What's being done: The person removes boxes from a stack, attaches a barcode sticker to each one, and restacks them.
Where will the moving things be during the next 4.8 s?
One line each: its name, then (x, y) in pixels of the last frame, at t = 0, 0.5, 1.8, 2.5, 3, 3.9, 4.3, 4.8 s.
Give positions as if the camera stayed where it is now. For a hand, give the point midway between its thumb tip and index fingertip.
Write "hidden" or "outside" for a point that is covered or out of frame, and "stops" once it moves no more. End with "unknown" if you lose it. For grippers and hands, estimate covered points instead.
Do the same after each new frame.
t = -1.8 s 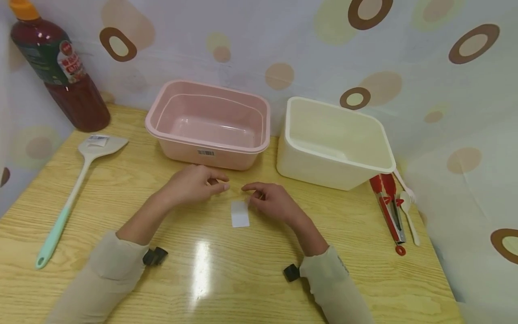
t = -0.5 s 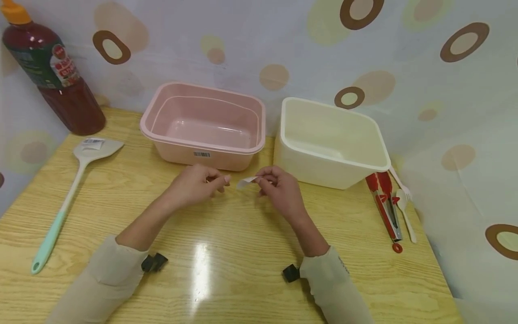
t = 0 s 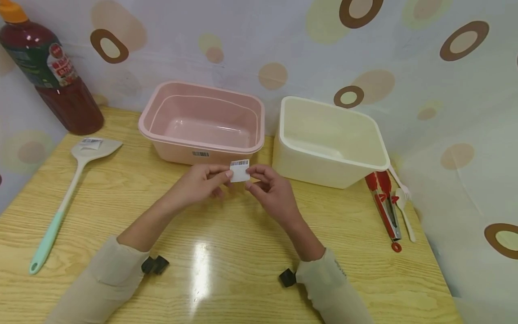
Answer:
white barcode sticker: (240, 165) (234, 163) (241, 185) (248, 179) (254, 175) (273, 165) (272, 165) (266, 168)
translucent sticker backing paper: (240, 174) (234, 176) (239, 193) (242, 188) (242, 186) (230, 210) stops
left hand: (240, 173) (237, 173) (245, 187) (245, 188) (244, 187) (238, 187) (246, 184) (264, 172)
right hand: (253, 178) (251, 181) (246, 182) (256, 178) (263, 174) (281, 163) (281, 164) (272, 166)

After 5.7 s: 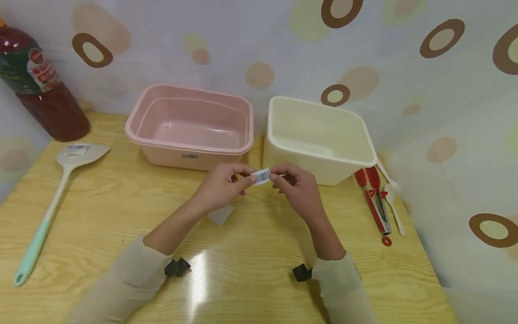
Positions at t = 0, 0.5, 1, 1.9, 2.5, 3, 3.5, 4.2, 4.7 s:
white barcode sticker: (261, 176) (286, 178) (307, 173) (319, 171) (316, 170) stops
left hand: (264, 178) (287, 179) (306, 172) (318, 175) (316, 174) (317, 174) stops
right hand: (276, 174) (298, 179) (318, 176) (328, 175) stops

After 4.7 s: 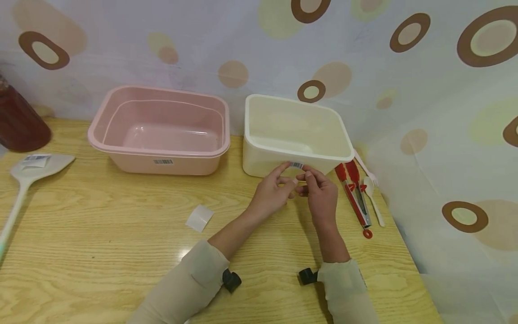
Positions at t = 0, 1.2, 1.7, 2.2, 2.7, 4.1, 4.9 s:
left hand: (299, 169) (300, 170) (300, 171) (301, 171) (301, 170) (297, 173) (254, 163)
right hand: (308, 169) (304, 166) (307, 166) (304, 167) (305, 167) (304, 170) (340, 164)

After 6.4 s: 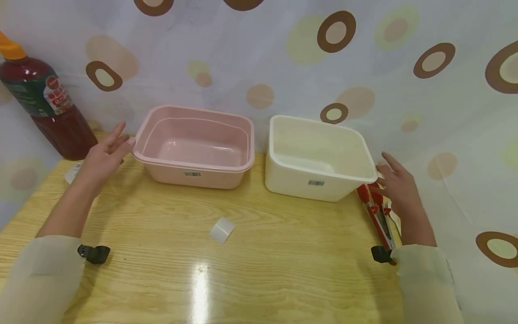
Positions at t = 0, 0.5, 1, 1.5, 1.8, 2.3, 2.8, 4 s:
white barcode sticker: (316, 183) (316, 183) (316, 183) (316, 183) (316, 183) (316, 183) (316, 182) (315, 145)
cream plastic box: (319, 159) (319, 159) (319, 159) (319, 159) (319, 159) (319, 159) (319, 157) (317, 120)
left hand: (141, 130) (149, 127) (154, 126) stops
right hand: (382, 157) (369, 151) (363, 149) (363, 150) (363, 151) (361, 150) (368, 147) (373, 110)

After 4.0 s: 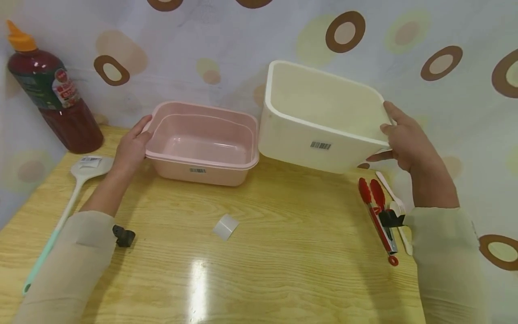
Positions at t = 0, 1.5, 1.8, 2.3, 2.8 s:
white barcode sticker: (321, 145) (223, 122) (215, 121) (201, 144) hidden
cream plastic box: (324, 120) (226, 99) (217, 97) (202, 117) hidden
right hand: (380, 111) (300, 98) (290, 98) (274, 113) unknown

